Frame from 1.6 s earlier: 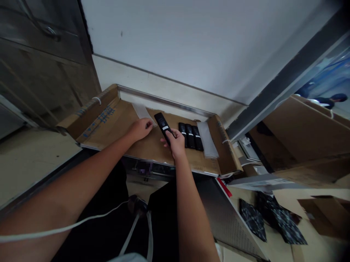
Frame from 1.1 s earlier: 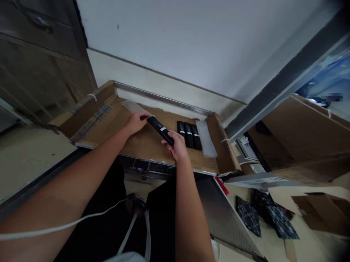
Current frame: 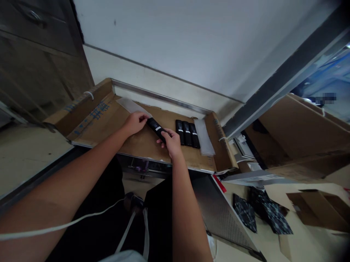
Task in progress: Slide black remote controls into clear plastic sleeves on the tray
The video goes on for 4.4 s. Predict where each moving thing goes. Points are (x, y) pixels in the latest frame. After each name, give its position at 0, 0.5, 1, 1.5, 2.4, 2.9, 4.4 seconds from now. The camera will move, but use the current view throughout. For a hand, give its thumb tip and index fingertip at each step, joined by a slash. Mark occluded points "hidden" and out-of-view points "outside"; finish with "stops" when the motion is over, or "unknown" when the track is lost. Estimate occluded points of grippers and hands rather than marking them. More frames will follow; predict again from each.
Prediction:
black remote control: (158, 130) (155, 130) (153, 129) (157, 129) (158, 125) (159, 126) (152, 119)
clear plastic sleeve: (134, 108) (135, 109) (134, 109) (146, 114) (155, 115) (154, 117) (152, 119)
left hand: (146, 120)/(149, 118) (147, 120)/(151, 120) (146, 118)/(149, 119) (154, 125)/(157, 127) (152, 124)/(154, 124) (155, 127)/(156, 126) (155, 128)/(156, 129)

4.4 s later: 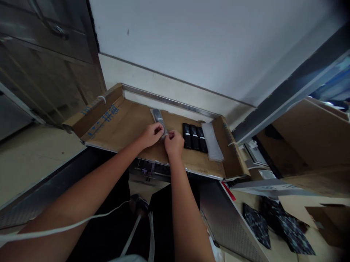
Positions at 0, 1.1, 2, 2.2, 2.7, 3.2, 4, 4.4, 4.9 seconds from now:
clear plastic sleeve: (160, 123) (164, 130) stops
left hand: (163, 132)/(164, 132) (168, 134)/(168, 135) (168, 134)/(167, 138) stops
right hand: (170, 136)/(168, 134) (166, 167)/(168, 159) (151, 174)/(155, 164) (149, 175)/(154, 165) (150, 174)/(154, 165) stops

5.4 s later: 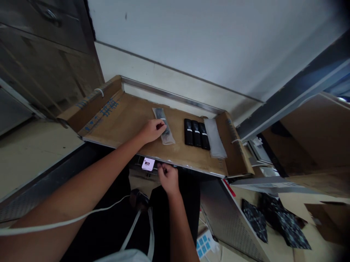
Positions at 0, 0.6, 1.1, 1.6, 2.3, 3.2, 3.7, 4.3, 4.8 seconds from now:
black remote control: (163, 122) (163, 122) (163, 123) (163, 123) (117, 104) stops
clear plastic sleeve: (164, 126) (163, 125) (163, 127) (163, 127) (115, 108) stops
clear plastic sleeve: hidden hidden hidden hidden hidden (216, 139) (214, 136) (160, 119) (161, 117)
left hand: (166, 126)/(164, 129) (152, 116)/(153, 115) (153, 117)/(155, 117) (169, 132)/(171, 123) (132, 114)/(131, 108) (161, 125)/(162, 124) (160, 124)/(161, 126) (156, 117)/(157, 113) (160, 132)/(163, 129)
right hand: (159, 166)/(161, 177) (161, 131)/(166, 126) (171, 140)/(174, 140) (177, 136)/(175, 138) (175, 136)/(173, 138) (185, 137)/(190, 137) (221, 154)/(218, 149) (163, 133)/(160, 132) (165, 129)/(163, 128)

